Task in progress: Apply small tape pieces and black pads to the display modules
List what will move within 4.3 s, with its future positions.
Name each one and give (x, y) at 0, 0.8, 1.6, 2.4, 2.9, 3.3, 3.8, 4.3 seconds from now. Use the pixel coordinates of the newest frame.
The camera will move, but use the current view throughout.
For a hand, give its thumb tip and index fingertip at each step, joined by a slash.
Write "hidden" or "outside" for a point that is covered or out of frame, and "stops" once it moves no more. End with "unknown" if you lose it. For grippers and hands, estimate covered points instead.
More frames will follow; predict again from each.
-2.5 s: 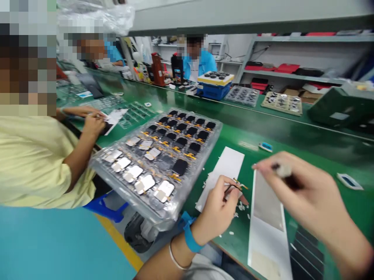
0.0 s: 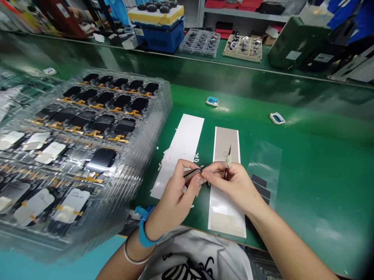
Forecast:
small black display module with orange flex cable: (193, 176) (195, 178) (228, 255) (229, 219) (235, 206) (233, 205) (230, 203) (256, 213)
black tweezers with tape wrap: (227, 165) (228, 171) (294, 219) (322, 245) (302, 240) (299, 238) (309, 241) (330, 193)
small beige tape piece: hidden hidden (243, 221) (261, 223) (240, 209) (240, 208) (236, 206) hidden
left hand: (198, 174)/(197, 174) (201, 176)/(199, 174) (224, 249)/(235, 245) (234, 223)/(235, 224) (235, 198)/(237, 201) (234, 197)/(237, 201) (235, 197)/(232, 200) (260, 216)/(261, 218)
right hand: (201, 173)/(201, 178) (205, 174)/(207, 182) (269, 210)/(263, 221) (294, 228)/(301, 234) (270, 219)/(284, 228) (269, 218)/(280, 225) (286, 223)/(294, 230) (294, 184)/(300, 187)

